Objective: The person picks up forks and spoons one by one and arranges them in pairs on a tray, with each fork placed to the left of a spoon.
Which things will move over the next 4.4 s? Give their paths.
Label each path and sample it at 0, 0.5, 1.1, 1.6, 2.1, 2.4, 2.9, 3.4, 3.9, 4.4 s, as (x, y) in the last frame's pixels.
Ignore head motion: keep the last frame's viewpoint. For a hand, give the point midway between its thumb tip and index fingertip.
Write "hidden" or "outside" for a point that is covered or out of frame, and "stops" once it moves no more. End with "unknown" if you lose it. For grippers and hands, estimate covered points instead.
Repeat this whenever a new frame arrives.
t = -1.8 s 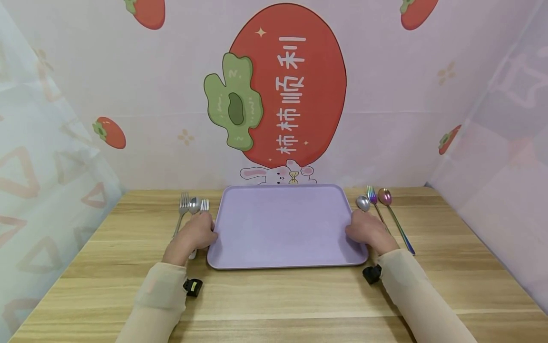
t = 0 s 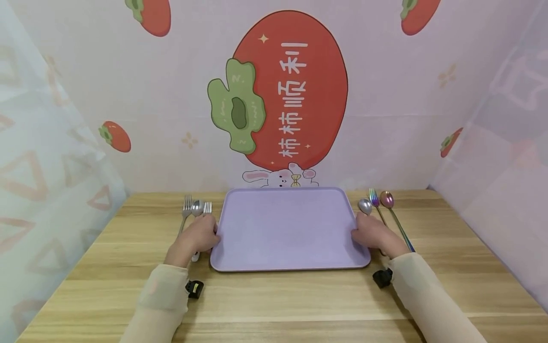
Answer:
left hand: (210, 240) (211, 240) (208, 239) (178, 225) (167, 231) (170, 242) (167, 247) (165, 243) stops

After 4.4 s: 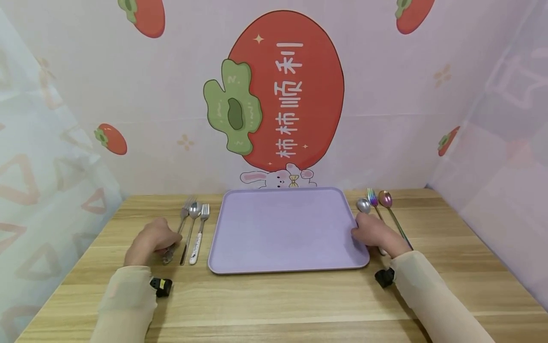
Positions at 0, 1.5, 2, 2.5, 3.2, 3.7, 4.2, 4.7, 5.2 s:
silver fork with ornate handle: (180, 227) (178, 223) (179, 217) (184, 208) (200, 206) (211, 208) (219, 212) (226, 214) (232, 220)
left hand: (166, 243) (162, 236) (161, 234) (168, 228) (191, 227) (202, 229) (208, 231) (216, 233) (223, 237)

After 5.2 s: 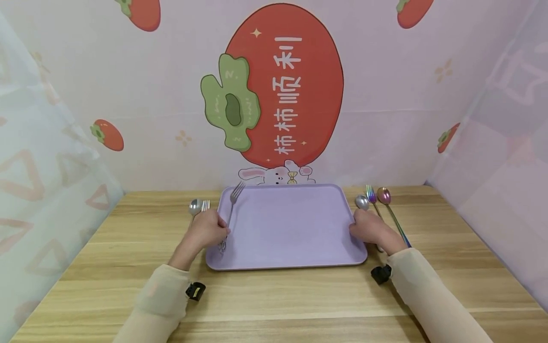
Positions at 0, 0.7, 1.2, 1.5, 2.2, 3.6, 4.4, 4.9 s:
silver fork with ornate handle: (230, 217) (234, 225) (234, 225) stops
left hand: (220, 235) (226, 239) (226, 242) (225, 244) (226, 247) (227, 252) (227, 252) (217, 243)

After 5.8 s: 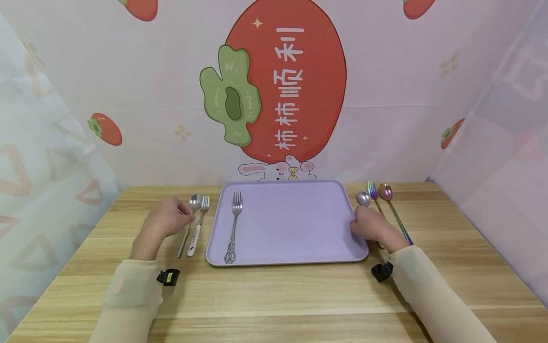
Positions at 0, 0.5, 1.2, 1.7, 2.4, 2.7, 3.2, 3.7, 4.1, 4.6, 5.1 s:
left hand: (186, 219) (183, 213) (185, 226) (183, 232) unknown

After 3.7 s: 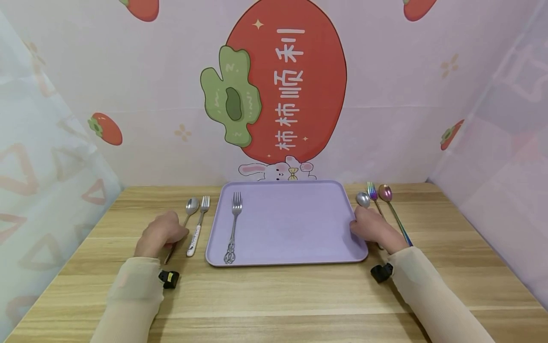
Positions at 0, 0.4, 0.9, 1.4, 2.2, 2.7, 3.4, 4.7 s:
slim plain silver spoon: (184, 225) (184, 225) (184, 225) (183, 224) (190, 216) (195, 213) (208, 210) (244, 212)
left hand: (171, 237) (174, 236) (174, 235) (174, 232) (184, 227) (189, 225) (201, 222) (238, 224)

